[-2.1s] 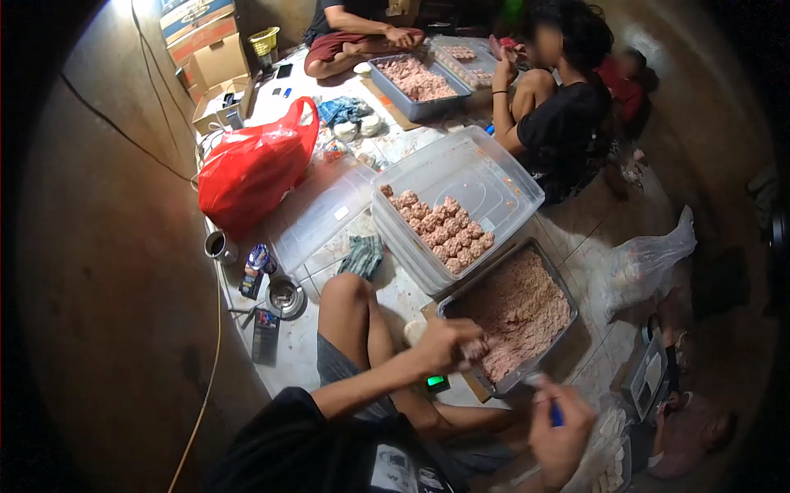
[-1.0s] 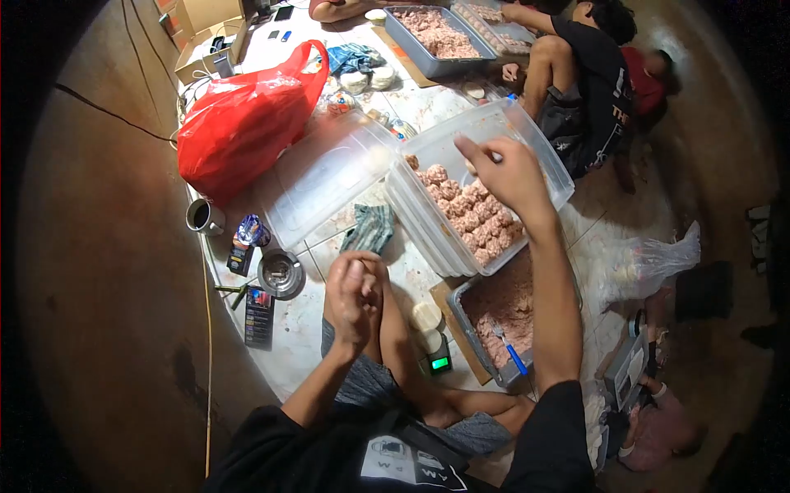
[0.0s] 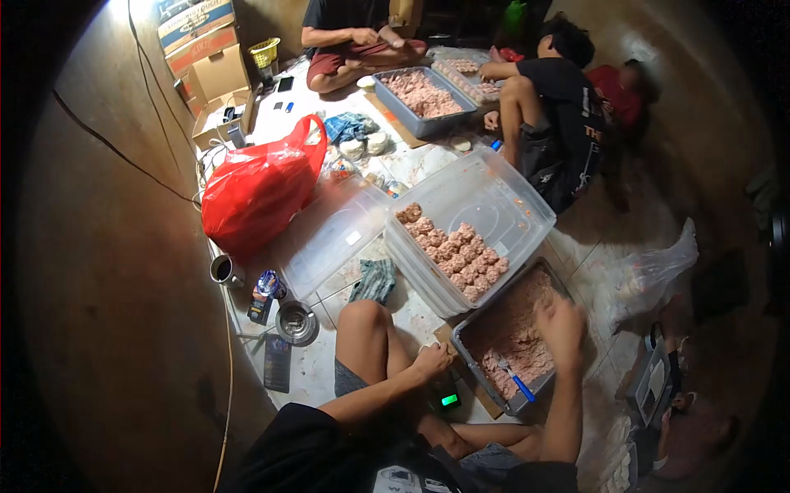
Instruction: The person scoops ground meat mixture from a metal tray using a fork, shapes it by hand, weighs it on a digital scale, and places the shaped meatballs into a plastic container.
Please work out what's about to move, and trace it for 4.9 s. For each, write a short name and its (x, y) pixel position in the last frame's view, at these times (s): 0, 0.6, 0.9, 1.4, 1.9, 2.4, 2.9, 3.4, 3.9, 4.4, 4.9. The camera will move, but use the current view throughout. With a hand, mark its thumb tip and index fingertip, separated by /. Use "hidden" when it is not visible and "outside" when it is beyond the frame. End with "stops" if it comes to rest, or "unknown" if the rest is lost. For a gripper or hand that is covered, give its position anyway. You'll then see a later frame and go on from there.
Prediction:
fork with blue handle: (516, 381) (536, 360) (546, 348) (493, 353) (499, 358) (507, 365) (517, 373) (513, 374) (490, 369) stops
round wrapper with meat filling: hidden hidden (455, 351) (452, 352) (444, 350) (457, 351) (484, 349) (482, 356) (470, 353) (456, 350) (456, 345)
left hand: (445, 364)/(444, 360) (447, 366)/(446, 360) (447, 338)/(454, 338) (449, 342)/(460, 338) (437, 332)/(451, 334) (453, 338)/(465, 339) (464, 319)/(498, 333) (457, 327)/(497, 343) (442, 325)/(480, 341) (441, 327)/(464, 331) (434, 318)/(471, 331)
right hand: (539, 308)/(546, 304) (526, 374)/(524, 364) (546, 364)/(543, 361) (499, 364)/(497, 363) (505, 357)/(505, 357) (508, 355)/(507, 355) (514, 375)/(511, 362) (520, 387)/(520, 377) (494, 382)/(492, 372) (506, 352)/(505, 346) (500, 378)/(498, 371)

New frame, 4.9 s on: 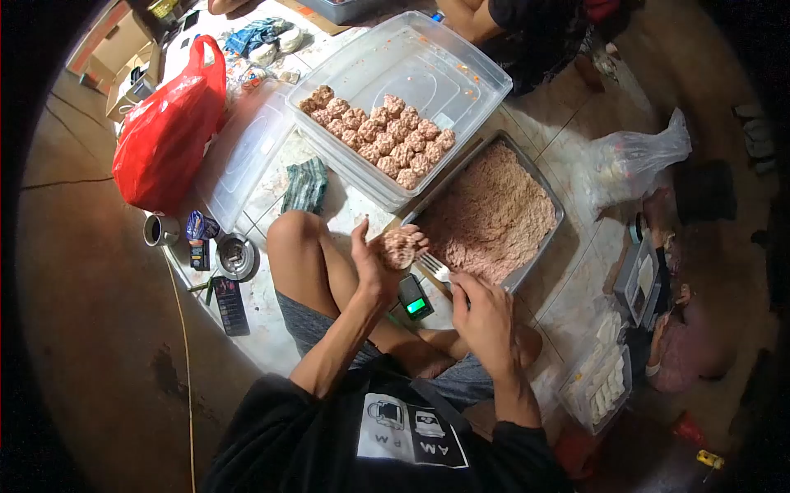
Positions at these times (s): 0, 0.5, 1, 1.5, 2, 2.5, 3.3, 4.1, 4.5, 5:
fork with blue handle: (442, 274) (474, 267) (471, 310) (488, 313) (483, 329) (514, 307) (469, 320) (533, 292) (471, 306) (510, 250)
round wrapper with meat filling: (399, 246) (446, 290) (453, 292) (454, 303) (456, 304) (455, 284) (460, 286) (452, 267) (457, 280) (439, 267)
left hand: (365, 217)/(416, 227) (428, 255)/(460, 255) (459, 303)/(458, 270) (480, 318)/(469, 285) (478, 321)/(463, 298) (482, 312)/(459, 276) (455, 301)/(452, 279) (467, 287)/(452, 258) (455, 299)/(449, 270) (466, 301)/(455, 251)
right hand: (458, 285)/(455, 275) (457, 284)/(457, 285) (474, 306)/(466, 304) (501, 331)/(498, 320) (488, 336)/(482, 333) (513, 329)/(514, 325) (480, 331)/(483, 330) (541, 294)/(538, 296) (479, 318)/(482, 316) (520, 255)/(521, 242)

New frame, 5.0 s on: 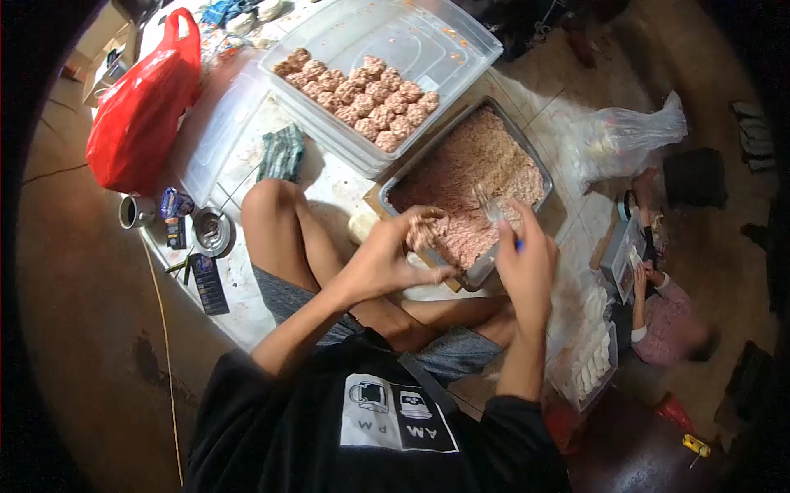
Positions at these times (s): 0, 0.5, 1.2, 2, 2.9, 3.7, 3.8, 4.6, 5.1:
fork with blue handle: (497, 218) (470, 287) (494, 326) (504, 264) (514, 263) (518, 260) (475, 256) (464, 266) (443, 277)
round wrapper with meat filling: (421, 234) (437, 261) (430, 276) (377, 299) hidden (392, 264) stops
round wrapper with meat filling: hidden hidden hidden hidden hidden hidden hidden (437, 243) (422, 254)
left hand: (451, 272)/(439, 218) (444, 281)/(442, 260) (450, 255)/(433, 236) (408, 277)/(385, 279) (400, 261)/(407, 247) (370, 225)/(367, 221) (368, 228)/(366, 227) (423, 214)/(450, 219) (376, 204)/(427, 227)
right hand: (509, 223)/(510, 210) (480, 297)/(483, 290) (499, 324)/(502, 318) (501, 265)/(503, 264) (487, 261)/(488, 259) (479, 261)/(477, 258) (487, 258)/(484, 253) (471, 276)/(471, 260) (450, 287)/(450, 278)

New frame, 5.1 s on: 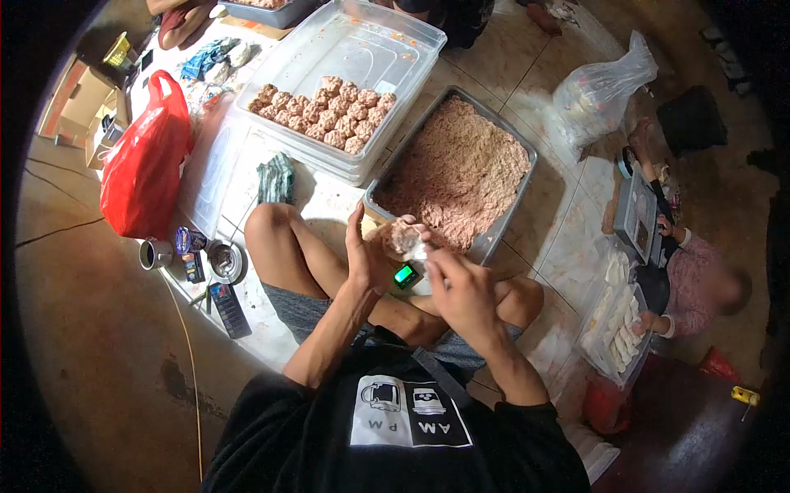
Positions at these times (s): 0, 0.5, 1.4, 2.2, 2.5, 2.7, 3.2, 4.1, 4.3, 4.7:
fork with blue handle: (423, 255) (435, 215) (413, 201) (399, 248) (391, 248) (433, 225) (474, 217) (449, 263) (466, 269) (462, 305)
round wrapper with meat filling: (405, 240) (374, 247) (344, 231) (354, 230) (371, 236) (363, 241) (404, 248) (405, 236) (396, 260) (412, 258)
left hand: (353, 202)/(406, 214) (342, 230)/(375, 227) (318, 218)/(349, 209) (311, 212)/(368, 206) (318, 211)/(378, 210) (323, 211)/(382, 210) (424, 258)/(408, 236) (442, 276)/(418, 227) (432, 273)/(411, 238) (450, 280)/(417, 248)
right hand: (432, 264)/(431, 255) (442, 219)/(445, 216) (418, 200)/(420, 200) (401, 251)/(404, 248) (395, 253)/(399, 248) (414, 236)/(424, 232) (467, 219)/(468, 211) (470, 279)/(468, 261) (469, 285)/(463, 275) (453, 293)/(453, 292)

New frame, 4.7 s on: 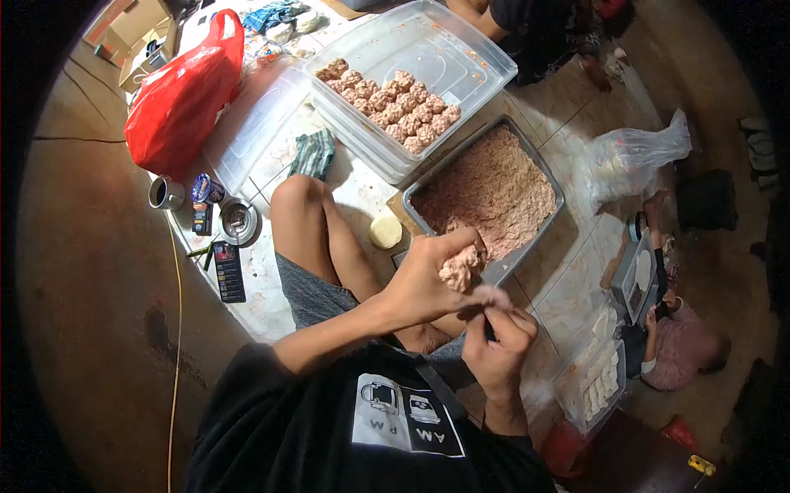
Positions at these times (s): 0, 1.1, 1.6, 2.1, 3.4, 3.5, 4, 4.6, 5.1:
fork with blue handle: (489, 320) (516, 233) (480, 277) (563, 286) (474, 254) stops
round wrapper with meat filling: (409, 266) (409, 266) (409, 266) (409, 266) (409, 266) (408, 266) (430, 211) (369, 76) hidden
round wrapper with meat filling: (462, 266) (440, 246) (444, 253) (453, 259) (345, 210) (369, 192) (339, 209) (296, 173) (322, 131)
left hand: (492, 295)/(469, 259) (449, 265)/(440, 245) (442, 273)/(451, 248) (465, 281)/(458, 250) (394, 205)/(360, 218) (412, 208)/(390, 198) (362, 200)/(347, 204) (335, 160)/(320, 165) (335, 158)/(318, 116)
right hand: (487, 307)/(485, 307) (520, 233)/(518, 234) (491, 283)/(493, 277) (549, 283)/(552, 283) (406, 263)/(414, 245) (397, 265)/(407, 245) (409, 200)/(410, 193) (340, 44)/(374, 66) (353, 146)/(320, 110)

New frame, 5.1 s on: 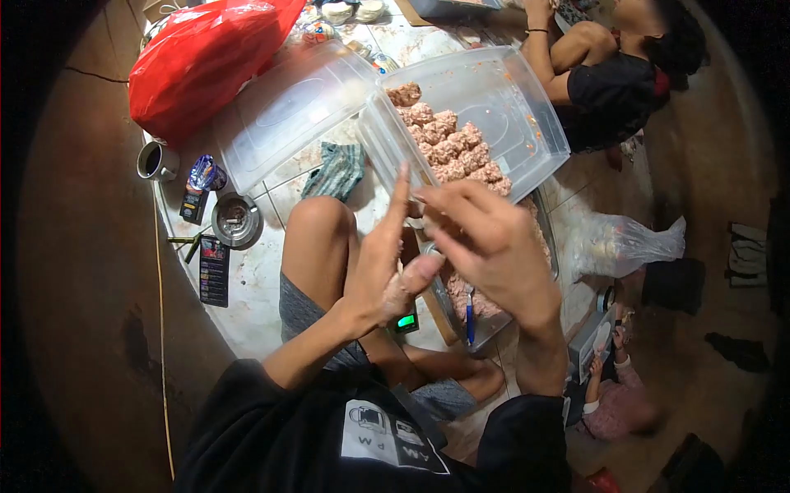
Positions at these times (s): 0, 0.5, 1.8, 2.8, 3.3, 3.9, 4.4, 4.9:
fork with blue handle: (470, 317) (470, 317) (470, 317) (470, 317) (487, 305) (476, 316) (531, 337) (488, 345)
round wrapper with meat filling: (416, 207) (459, 114) hidden hidden hidden hidden hidden hidden
round wrapper with meat filling: hidden hidden hidden hidden (428, 288) (453, 308) (460, 296) (465, 314)
left hand: (436, 259)/(403, 173) (340, 216)/(349, 217) (402, 266)/(395, 259) (408, 270)/(401, 263) (440, 276)/(442, 277) (461, 292)/(462, 306) (458, 265)/(477, 283) (449, 276)/(488, 300)
right hand: (442, 235)/(426, 184) (445, 75)/(454, 97) (403, 354)/(412, 349) (433, 342)/(437, 342) (493, 314)/(493, 309) (488, 323)/(490, 324) (530, 338)/(529, 331) (493, 361)/(494, 352)

